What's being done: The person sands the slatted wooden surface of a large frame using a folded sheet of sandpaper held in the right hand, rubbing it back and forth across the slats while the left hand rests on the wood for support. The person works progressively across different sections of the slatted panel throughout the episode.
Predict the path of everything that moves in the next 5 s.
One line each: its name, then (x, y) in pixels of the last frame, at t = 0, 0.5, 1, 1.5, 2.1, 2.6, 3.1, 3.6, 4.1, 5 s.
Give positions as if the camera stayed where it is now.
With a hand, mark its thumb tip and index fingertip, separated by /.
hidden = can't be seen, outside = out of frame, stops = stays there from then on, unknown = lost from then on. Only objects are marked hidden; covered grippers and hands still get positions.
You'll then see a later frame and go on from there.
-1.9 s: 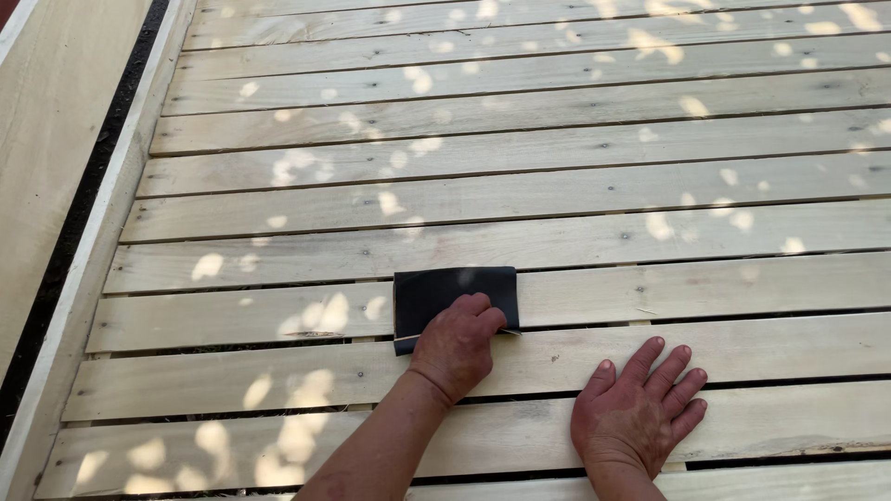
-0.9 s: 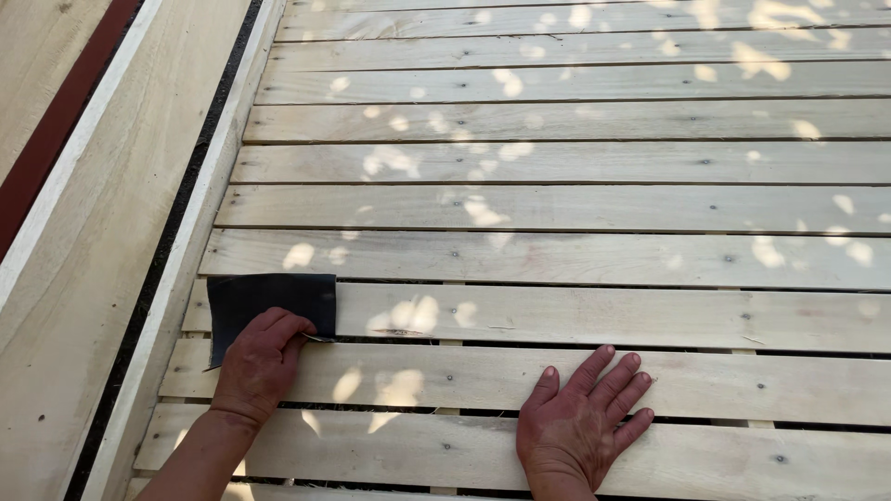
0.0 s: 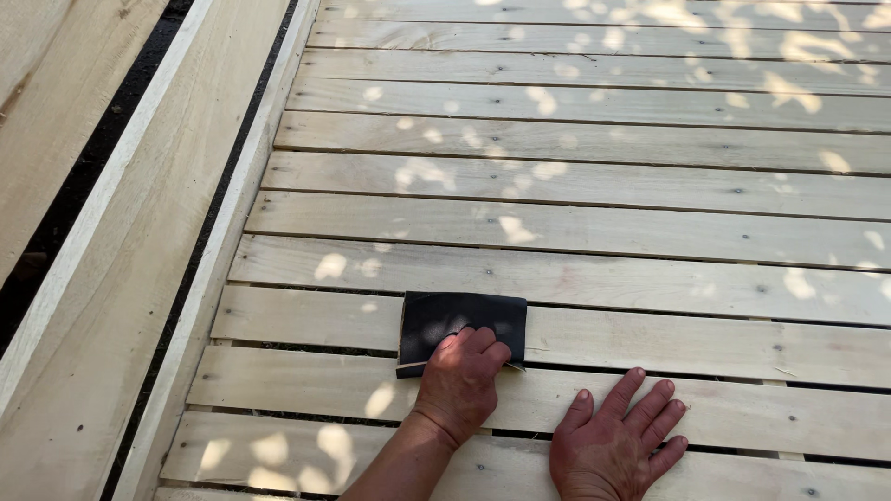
folded black sandpaper sheet: (462, 328) (358, 326) (247, 324) (500, 381) (415, 404) (348, 395) (260, 390) (252, 390) (233, 394) (358, 399)
left hand: (482, 364)/(499, 361) (390, 349)/(398, 347) (281, 349)/(291, 340) (538, 445)/(546, 440) (440, 451)/(449, 447) (374, 441)/(389, 434) (291, 431)/(307, 419) (278, 444)/(294, 434) (269, 435)/(282, 428) (375, 444)/(389, 442)
right hand: (584, 392)/(644, 372) (583, 392)/(643, 373) (598, 403)/(662, 382) (606, 403)/(670, 380) (609, 394)/(671, 374) (605, 397)/(667, 376) (603, 398)/(665, 377) (603, 400)/(664, 379) (602, 400)/(665, 377) (595, 400)/(656, 378)

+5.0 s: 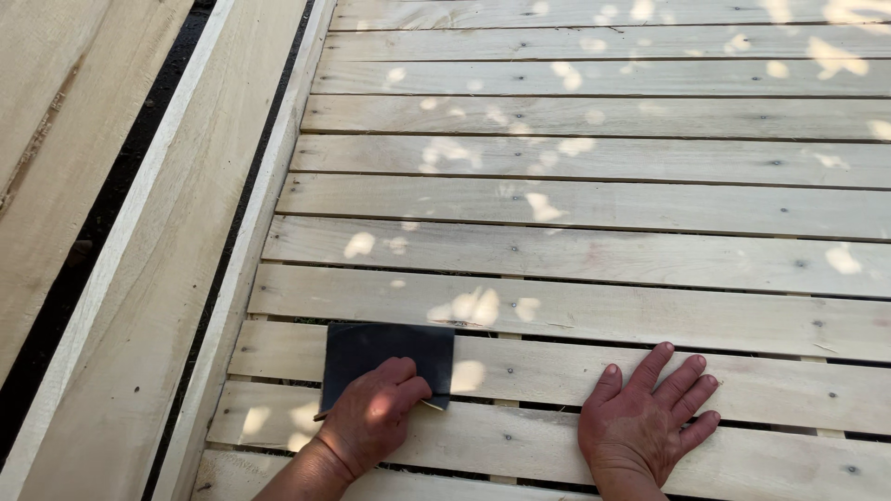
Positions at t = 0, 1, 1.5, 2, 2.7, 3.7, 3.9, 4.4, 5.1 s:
folded black sandpaper sheet: (388, 365) (436, 364) (375, 357) (416, 357) (419, 361) (508, 359) (425, 350) (472, 348) (434, 350)
left hand: (405, 405)/(417, 403) (458, 409)/(469, 410) (395, 399)/(405, 402) (434, 397)/(446, 400) (446, 389)/(452, 391) (536, 391)/(546, 394) (452, 378)/(461, 381) (506, 378)/(512, 381) (467, 376)/(471, 375)
right hand: (610, 369)/(670, 348) (617, 366)/(676, 345) (618, 365)/(675, 345) (620, 364)/(677, 344) (618, 361)/(674, 339) (606, 357)/(656, 333) (611, 362)/(643, 329) (699, 391)/(710, 351) (701, 392)/(734, 358)

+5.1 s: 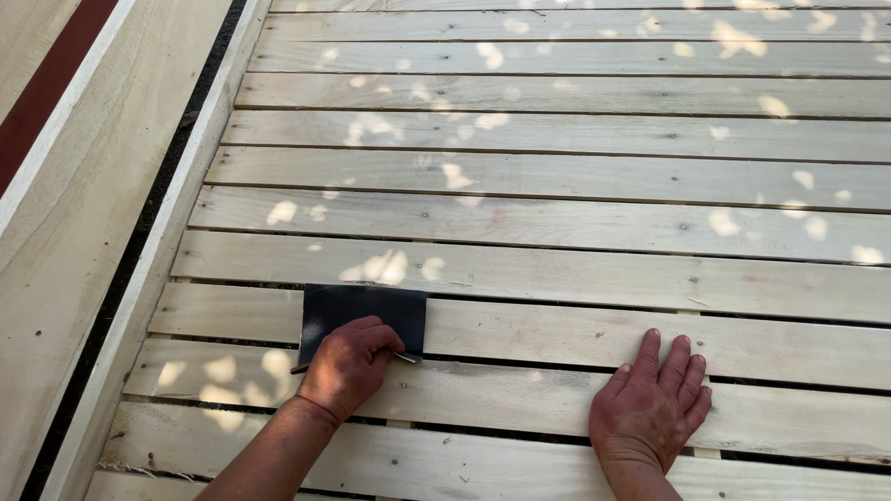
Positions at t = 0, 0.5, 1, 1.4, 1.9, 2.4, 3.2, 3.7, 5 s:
folded black sandpaper sheet: (362, 323) (422, 332) (494, 338) (420, 332) (347, 327) (377, 330) (321, 324) (269, 320) (493, 332)
left hand: (394, 349)/(398, 347) (451, 362)/(459, 363) (516, 369)/(525, 371) (454, 357)/(457, 358) (378, 352)/(387, 349) (403, 356)/(410, 356) (349, 349)/(359, 347) (300, 344)/(310, 338) (526, 369)/(536, 370)
right hand: (625, 365)/(658, 333) (616, 362)/(653, 332) (613, 360)/(651, 332) (613, 363)/(652, 332) (617, 361)/(655, 331) (619, 362)/(657, 332) (629, 362)/(666, 332) (642, 359)/(678, 330) (628, 359)/(665, 329)

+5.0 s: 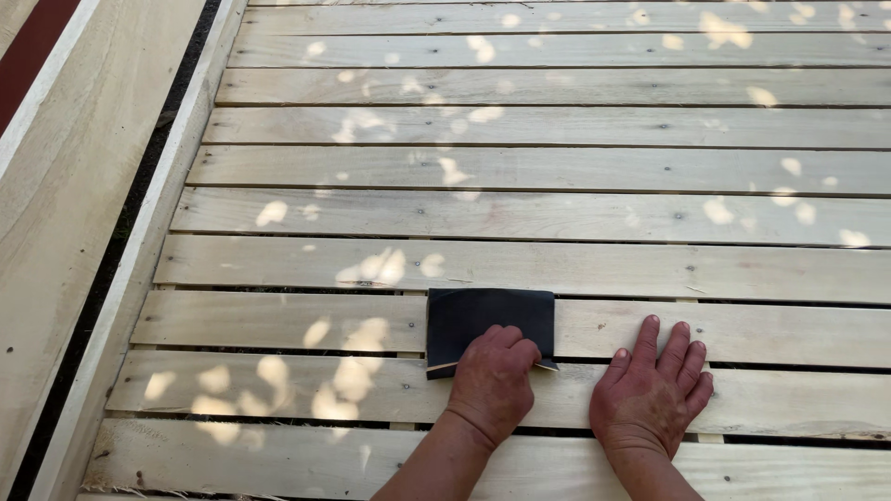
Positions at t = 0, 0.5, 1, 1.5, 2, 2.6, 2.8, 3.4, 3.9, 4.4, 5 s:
folded black sandpaper sheet: (490, 328) (446, 327) (467, 328) (469, 331) (526, 331) (534, 333) (466, 333) (525, 333) (604, 325) (724, 329) (751, 338)
left hand: (525, 363)/(535, 364) (477, 358)/(490, 354) (500, 360)/(509, 355) (504, 360)/(508, 355) (556, 363)/(565, 360) (563, 364)/(573, 361) (497, 365)/(504, 359) (555, 364)/(565, 361) (636, 359)/(648, 355) (745, 369)/(764, 366) (781, 377)/(797, 374)
right hand: (624, 349)/(658, 318) (739, 381)/(769, 349) (729, 397)/(768, 365) (716, 400)/(758, 368) (720, 401)/(760, 367) (722, 403)/(764, 369) (721, 403)/(764, 371) (722, 402)/(763, 370) (702, 393)/(762, 366) (855, 404)/outside (854, 412)/outside

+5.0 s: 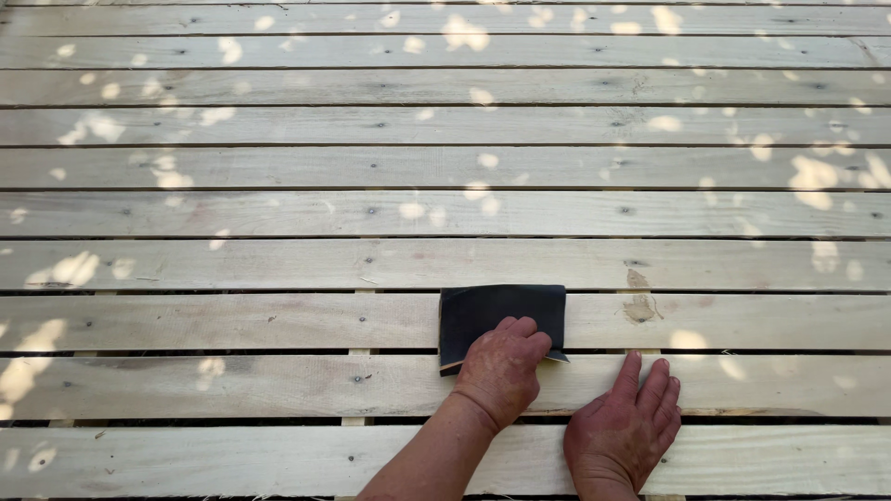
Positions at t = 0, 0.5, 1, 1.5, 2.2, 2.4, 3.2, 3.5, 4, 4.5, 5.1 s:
folded black sandpaper sheet: (501, 324) (534, 324) (472, 328) (460, 331) (537, 330) (517, 327) (392, 331) (532, 328) (459, 330) (618, 333) (682, 333)
left hand: (522, 360)/(535, 357) (563, 365)/(573, 361) (503, 361)/(513, 359) (492, 361)/(502, 361) (569, 369)/(576, 366) (545, 363)/(552, 361) (426, 360)/(433, 356) (558, 363)/(568, 362) (487, 355)/(499, 351) (664, 369)/(674, 363) (731, 381)/(732, 370)
right hand: (605, 390)/(639, 355) (597, 394)/(635, 354) (598, 396)/(635, 358) (597, 399)/(636, 364) (584, 397)/(636, 362) (592, 397)/(639, 363) (596, 397)/(638, 365) (586, 392)/(632, 360) (571, 390)/(611, 357) (744, 380)/(788, 358) (724, 387)/(766, 357)

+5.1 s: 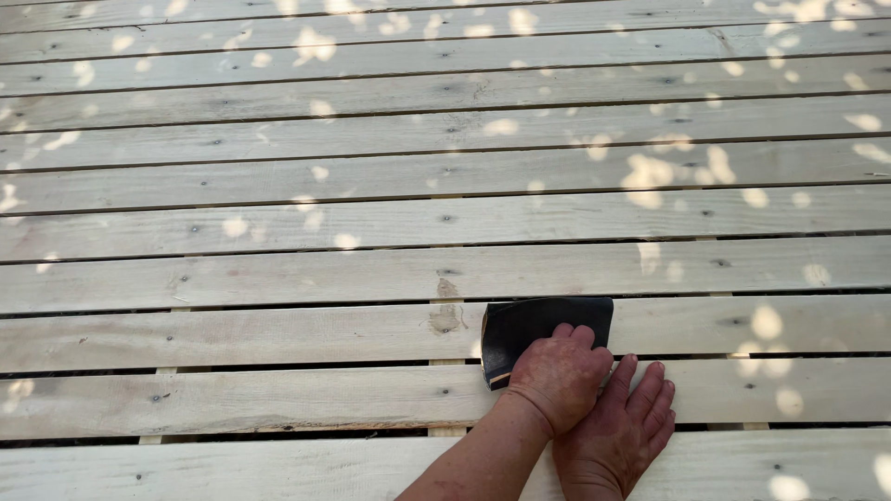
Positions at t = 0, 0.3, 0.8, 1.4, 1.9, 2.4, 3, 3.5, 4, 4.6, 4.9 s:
folded black sandpaper sheet: (546, 337) (444, 339) (431, 339) (465, 340) (466, 341) (507, 340) (513, 339) (561, 337) (610, 337) (553, 335) (459, 339)
left hand: (588, 385)/(591, 374) (478, 371)/(491, 375) (455, 369)/(473, 369) (499, 366)/(514, 369) (496, 364)/(509, 369) (542, 372)/(554, 372) (548, 366)/(561, 370) (593, 371)/(607, 373) (649, 378)/(657, 374) (587, 367)/(599, 368) (485, 365)/(502, 362)
right hand: (595, 389)/(637, 358) (587, 394)/(628, 361) (674, 400)/(725, 376) (677, 408)/(726, 382) (677, 405)/(726, 378) (676, 409)/(726, 382) (674, 411)/(723, 383) (675, 413)/(724, 384) (676, 411)/(728, 383) (687, 405)/(734, 377) (695, 403)/(738, 373)

